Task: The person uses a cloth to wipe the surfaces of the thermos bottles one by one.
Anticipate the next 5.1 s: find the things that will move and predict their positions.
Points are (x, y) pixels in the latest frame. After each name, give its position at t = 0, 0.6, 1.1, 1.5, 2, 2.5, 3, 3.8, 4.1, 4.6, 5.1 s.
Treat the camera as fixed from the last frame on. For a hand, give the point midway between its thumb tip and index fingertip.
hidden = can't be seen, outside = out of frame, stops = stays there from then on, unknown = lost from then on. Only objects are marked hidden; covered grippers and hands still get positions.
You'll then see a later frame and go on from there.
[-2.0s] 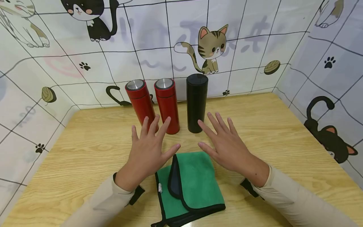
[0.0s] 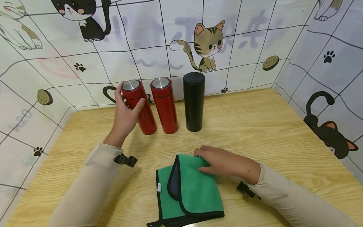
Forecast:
red thermos with silver top: (141, 109) (141, 109) (141, 109) (142, 111) (145, 121) (153, 137) (173, 151) (178, 147) (179, 149) (180, 148) (177, 151)
green cloth with black trim: (189, 189) (189, 192) (190, 190) (189, 191) (192, 174) (204, 147) (202, 145) (202, 147) (203, 149) (202, 144) (201, 146)
left hand: (136, 89) (135, 89) (136, 90) (137, 93) (141, 104) (151, 118) (172, 132) (179, 134) (180, 135) (181, 136) (177, 137)
right hand: (200, 167) (195, 173) (195, 166) (197, 168) (201, 157) (211, 135) (203, 128) (195, 135) (193, 137) (197, 135) (194, 139)

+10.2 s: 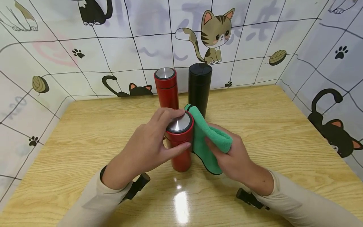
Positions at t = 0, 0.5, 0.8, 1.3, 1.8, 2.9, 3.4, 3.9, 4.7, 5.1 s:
left hand: (188, 128) (188, 128) (188, 128) (190, 130) (193, 131) (195, 135) (194, 135) (195, 135) (192, 135) (195, 135)

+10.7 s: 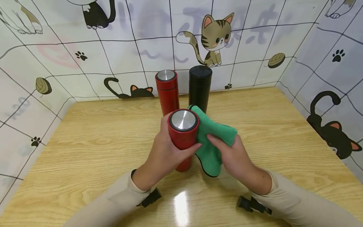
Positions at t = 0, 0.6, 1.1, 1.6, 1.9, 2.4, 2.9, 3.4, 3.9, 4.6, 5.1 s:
red thermos with silver top: (183, 143) (181, 140) (173, 142) (174, 143) (183, 144) (181, 147) (172, 144) (162, 139) (156, 136) stops
green cloth with black trim: (210, 139) (213, 138) (205, 133) (205, 133) (215, 134) (211, 145) (204, 149) (201, 149) (198, 157) (195, 157) (195, 159)
left hand: (192, 128) (191, 131) (189, 133) (189, 135) (196, 137) (189, 132) (180, 124) (165, 120) (154, 119) (152, 120) (154, 123)
right hand: (207, 129) (211, 126) (207, 134) (207, 135) (214, 128) (204, 139) (199, 139) stops

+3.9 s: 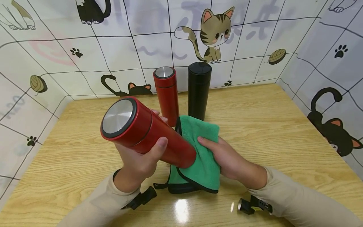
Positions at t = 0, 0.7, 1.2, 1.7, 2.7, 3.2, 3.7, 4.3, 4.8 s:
red thermos with silver top: (154, 136) (150, 133) (153, 134) (153, 135) (138, 123) (118, 106) (114, 103) (111, 103) (114, 101)
green cloth with black trim: (198, 156) (194, 156) (195, 157) (193, 163) (190, 166) (188, 173) (191, 171) (192, 170) (193, 168)
left hand: (152, 119) (149, 120) (152, 123) (155, 125) (135, 109) (118, 88) (113, 84) (109, 84) (128, 87)
right hand: (197, 137) (197, 137) (197, 136) (195, 139) (192, 144) (188, 152) (190, 152) stops

